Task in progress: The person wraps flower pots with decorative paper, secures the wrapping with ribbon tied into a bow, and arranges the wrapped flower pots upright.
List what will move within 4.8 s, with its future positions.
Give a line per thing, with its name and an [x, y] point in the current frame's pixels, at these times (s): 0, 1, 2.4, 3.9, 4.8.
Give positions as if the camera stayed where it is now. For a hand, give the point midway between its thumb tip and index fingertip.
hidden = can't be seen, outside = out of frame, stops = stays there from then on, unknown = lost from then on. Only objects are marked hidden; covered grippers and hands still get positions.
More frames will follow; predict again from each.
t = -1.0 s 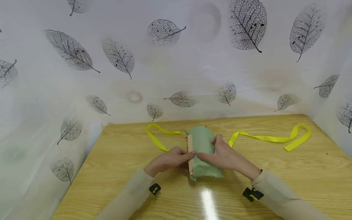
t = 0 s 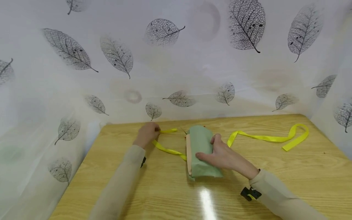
yellow satin ribbon: [233, 136] [177, 156] [208, 138] [213, 141] [221, 144]
left hand: [160, 132] [127, 127] [203, 142] [204, 146] [202, 150]
right hand: [204, 149] [204, 149] [205, 149] [229, 134] [271, 136]

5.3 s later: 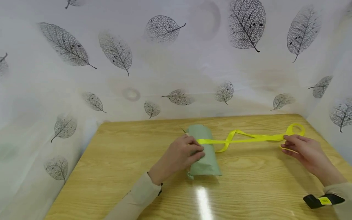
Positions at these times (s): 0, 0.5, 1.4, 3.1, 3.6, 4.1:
yellow satin ribbon: [225, 142] [225, 149] [210, 145] [219, 148] stops
right hand: [284, 137] [266, 148] [217, 149] unknown

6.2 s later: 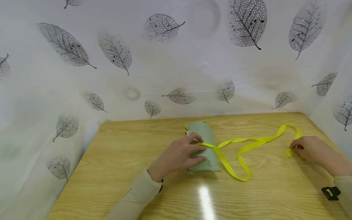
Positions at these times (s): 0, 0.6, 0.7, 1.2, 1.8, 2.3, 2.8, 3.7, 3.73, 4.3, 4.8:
yellow satin ribbon: [220, 147] [218, 148] [218, 148] [216, 147] [216, 146] [209, 132] [210, 132] [214, 147] [214, 146] [215, 137] [220, 140]
right hand: [294, 149] [253, 138] [242, 136] [208, 131] [200, 122] [207, 149] [212, 148] [223, 151] [224, 150] [242, 126] [267, 122]

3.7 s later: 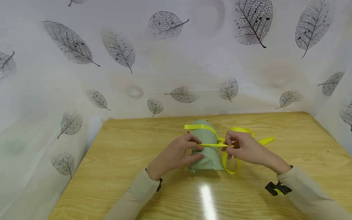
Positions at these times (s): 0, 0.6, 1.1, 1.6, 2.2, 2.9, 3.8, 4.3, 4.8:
yellow satin ribbon: [217, 145] [219, 136] [223, 139] [220, 144] [219, 141] [221, 143] [221, 139] [209, 136] [205, 136]
flower pot wrapped in green paper: [207, 151] [207, 150] [208, 150] [208, 150] [207, 149] [207, 150] [199, 151] stops
left hand: [203, 155] [203, 155] [204, 155] [204, 155] [204, 155] [203, 156] [192, 125] [176, 141] [139, 156]
right hand: [227, 149] [245, 125] [271, 122] [248, 138] [229, 141] unknown

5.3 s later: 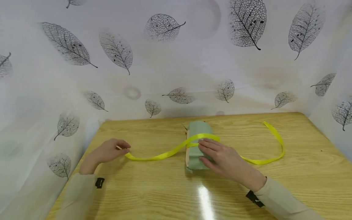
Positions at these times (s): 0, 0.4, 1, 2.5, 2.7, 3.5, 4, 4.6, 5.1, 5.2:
yellow satin ribbon: [201, 136] [203, 136] [201, 136] [201, 137] [201, 135] [203, 141] [204, 139] [202, 138] [204, 142] [204, 141]
left hand: [130, 150] [159, 138] [185, 144] [170, 149] [185, 141] [199, 145] [198, 145] [198, 140] [202, 144] [202, 143]
right hand: [199, 153] [198, 153] [197, 153] [198, 153] [198, 151] [209, 144] [208, 137] [205, 136] stops

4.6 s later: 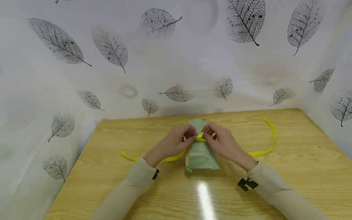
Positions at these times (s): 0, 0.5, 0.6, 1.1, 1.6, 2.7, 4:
left hand: [196, 139] [200, 143] [200, 142] [198, 141] [195, 141] [197, 142] [179, 144]
right hand: [203, 135] [203, 137] [203, 137] [205, 141] [206, 141] [210, 146] [240, 152]

